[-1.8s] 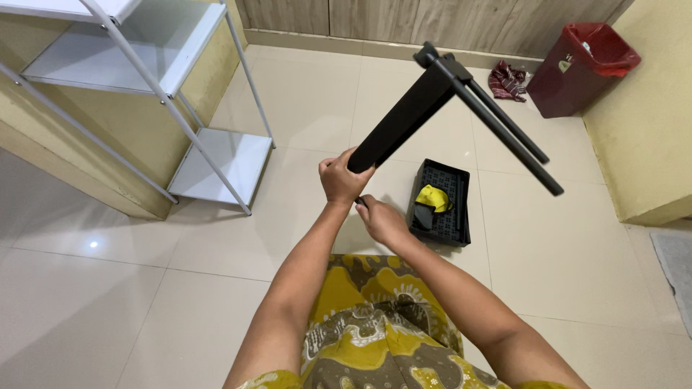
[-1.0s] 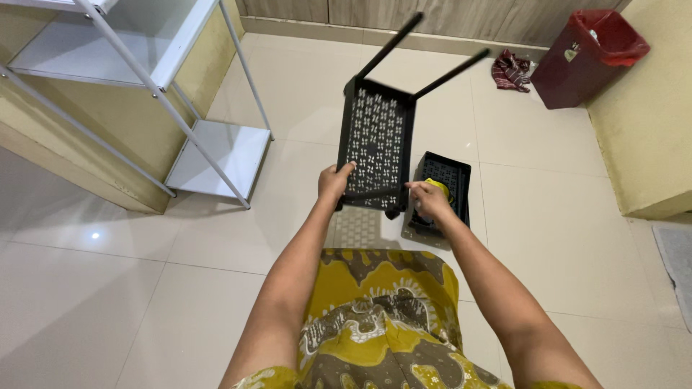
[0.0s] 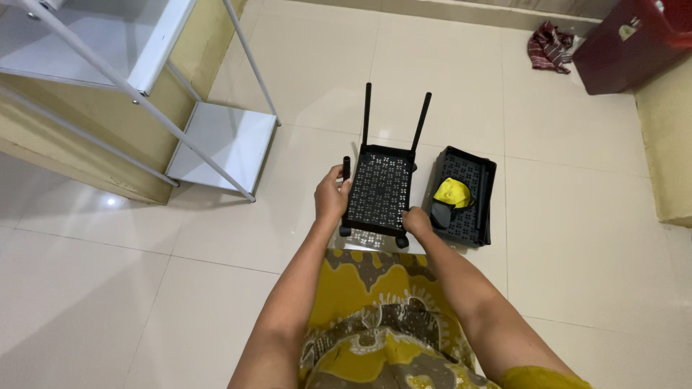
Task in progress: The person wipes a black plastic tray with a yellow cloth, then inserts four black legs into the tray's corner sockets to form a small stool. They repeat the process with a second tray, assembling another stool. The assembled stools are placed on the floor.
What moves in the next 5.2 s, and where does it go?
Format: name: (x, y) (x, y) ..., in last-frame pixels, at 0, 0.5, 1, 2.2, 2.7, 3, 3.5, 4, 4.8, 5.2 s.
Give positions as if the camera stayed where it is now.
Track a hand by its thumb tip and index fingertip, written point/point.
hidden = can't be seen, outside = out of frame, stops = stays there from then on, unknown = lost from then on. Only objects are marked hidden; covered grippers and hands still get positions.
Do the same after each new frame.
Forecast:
black perforated tray with legs and wheels: (381, 191) (373, 193) (367, 180) stops
black plastic leg rod: hidden hidden hidden (468, 186) (458, 194) (444, 177) (422, 216) (391, 211) (388, 201) (431, 222)
yellow and grey cloth: (450, 198) (450, 198) (450, 198) (450, 198) (444, 193) (440, 200) (413, 209) (408, 212) (405, 212) (421, 250)
left hand: (351, 179)/(345, 165) (347, 183)/(344, 173) (329, 189)/(327, 182) (376, 202)/(362, 198) (385, 205)/(382, 199) (403, 203)/(401, 204) (393, 203)/(406, 196) (392, 197)/(391, 188) (393, 198)/(394, 193) (424, 239)/(424, 226)
right hand: (401, 209)/(408, 216) (393, 217)/(398, 218) (444, 208)/(456, 190) (444, 205)/(449, 199) (455, 191)/(459, 194) (451, 193)/(446, 191) (440, 226)/(431, 221) (410, 235)/(406, 233) (420, 227)/(418, 225) (448, 200)/(439, 208)

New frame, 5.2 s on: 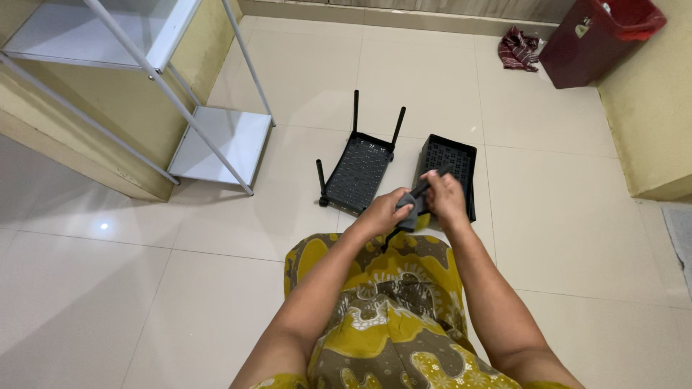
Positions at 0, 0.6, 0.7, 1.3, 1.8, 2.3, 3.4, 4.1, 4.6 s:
black plastic leg rod: (419, 191) (423, 186) (421, 188) (387, 205) (389, 195) (419, 198) (465, 185) (415, 191) (416, 189)
yellow and grey cloth: (411, 212) (391, 212) (396, 213) (404, 205) (384, 162) (356, 162) (435, 187) (442, 188) (442, 188)
left hand: (414, 206)/(413, 196) (397, 209)/(396, 192) (403, 210)/(402, 193) (415, 202)/(410, 183) (373, 160)/(373, 156) (327, 152)/(336, 147) (398, 207)/(400, 192) (354, 211)/(349, 221) (349, 203)/(348, 208)
right hand: (433, 171)/(426, 179) (454, 165)/(443, 172) (451, 165)/(441, 171) (433, 174)/(422, 180) (392, 212)/(399, 202) (419, 211)/(411, 210) (449, 189)/(454, 187) (415, 183)/(409, 186) (406, 185)/(403, 189)

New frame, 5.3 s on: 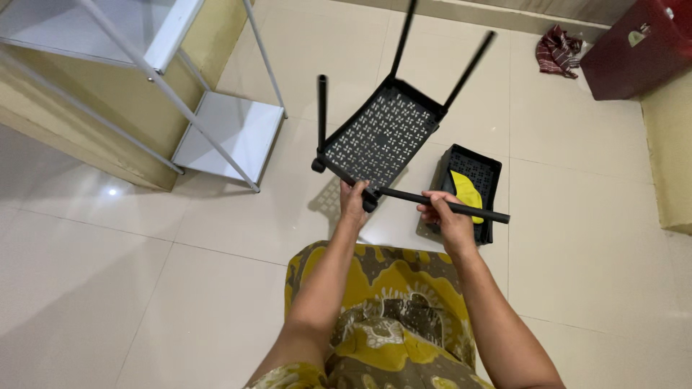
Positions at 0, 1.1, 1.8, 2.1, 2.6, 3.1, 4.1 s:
black perforated tray with legs and wheels: (381, 135) (395, 155) (398, 149) (410, 138) (403, 144) (405, 138) (406, 150)
black plastic leg rod: (441, 204) (399, 231) (405, 240) (395, 225) (387, 217) (390, 224) (392, 228)
left hand: (367, 182)/(355, 166) (355, 179)/(339, 160) (364, 190)/(345, 168) (368, 172)/(356, 158) (373, 159)/(360, 130) (369, 165)/(357, 144) (366, 169)/(355, 157)
right hand: (436, 196)/(426, 195) (392, 246)/(377, 219) (392, 243)/(379, 220) (396, 239)/(380, 208) (388, 233)/(382, 205) (376, 224)/(372, 211) (386, 234)/(388, 231)

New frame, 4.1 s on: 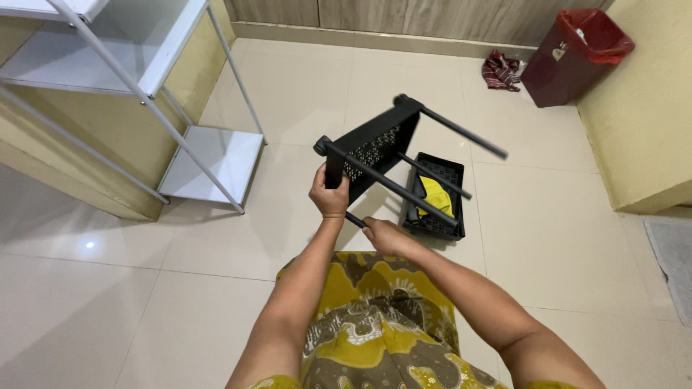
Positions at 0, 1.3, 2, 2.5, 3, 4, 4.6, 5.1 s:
black perforated tray with legs and wheels: (373, 149) (349, 199) (350, 201) (334, 200) stops
black plastic leg rod: (373, 231) hidden hidden (308, 205) stops
yellow and grey cloth: (434, 198) (434, 198) (434, 198) (434, 198) (434, 198) (432, 176) (383, 174) (410, 139)
black perforated tray: (436, 194) (436, 194) (436, 194) (436, 194) (436, 195) (433, 156) (388, 165) (391, 186)
left hand: (342, 172)/(330, 162) (294, 190)/(310, 194) (304, 192)/(312, 201) (341, 189)/(327, 172) (364, 201)/(353, 182) (401, 181)/(384, 160) (354, 174)/(340, 152) (362, 190)/(343, 164)
right hand: (366, 230)/(368, 229) (406, 188)/(405, 191) (394, 220)/(394, 209) (422, 213)/(428, 202) (402, 214)/(415, 202) (412, 221)/(417, 202) (358, 215)/(351, 183) (380, 159)/(394, 131)

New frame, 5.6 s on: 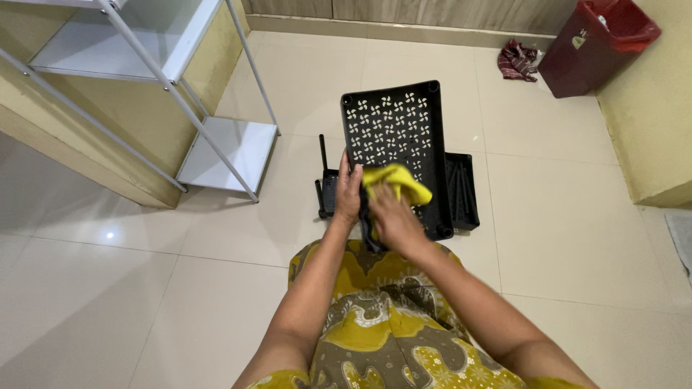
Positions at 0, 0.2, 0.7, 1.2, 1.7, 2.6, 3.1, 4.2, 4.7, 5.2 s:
yellow and grey cloth: (391, 189) (424, 136) (380, 198) (413, 168) (401, 149) (439, 158) (395, 204) (405, 180) (411, 193) (428, 156)
black perforated tray: (396, 164) (410, 179) (369, 143) (383, 154) (383, 157) (363, 152) (348, 146) (352, 157) (366, 162) (384, 178)
left hand: (359, 165)/(351, 146) (376, 174)/(362, 151) (344, 154)/(326, 134) (362, 159)/(339, 139) (356, 161)/(339, 142) (352, 186)/(331, 163) (342, 182)/(316, 169) (330, 189)/(310, 150) (337, 186)/(314, 145) (348, 197)/(334, 155)
right hand: (373, 216)/(369, 192) (391, 156)/(396, 127) (360, 224)/(360, 208) (395, 179)/(401, 156) (387, 167)/(385, 140) (431, 160)/(445, 136) (398, 199)/(399, 186) (400, 165)/(401, 144) (417, 179)/(414, 160) (425, 136)/(432, 126)

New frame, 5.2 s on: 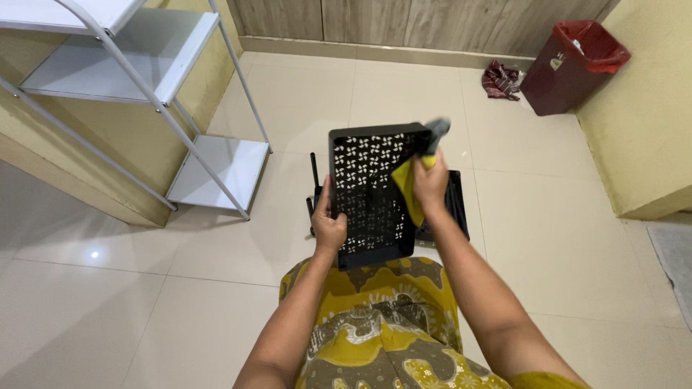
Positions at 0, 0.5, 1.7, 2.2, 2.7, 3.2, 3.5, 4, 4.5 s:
yellow and grey cloth: (418, 173) (438, 178) (396, 161) (399, 171) (350, 199) (354, 205) (372, 175) (414, 167) (456, 214)
black perforated tray: (375, 194) (369, 196) (377, 206) (352, 209) (295, 171) (332, 161) (365, 186) (390, 216) (395, 207)
left hand: (340, 213)/(327, 173) (333, 210)/(333, 183) (349, 215)/(354, 189) (325, 206)/(348, 178) (309, 164)/(276, 154) (335, 169)/(341, 155) (340, 184)/(369, 169) (403, 224)/(397, 195) (390, 236)/(405, 222)
right hand: (415, 155)/(421, 145) (456, 160)/(444, 163) (396, 160)/(395, 165) (398, 175)/(395, 156) (353, 229)/(344, 199) (344, 235)/(340, 207) (353, 195)/(352, 166) (401, 130)/(402, 138) (446, 156)/(436, 153)

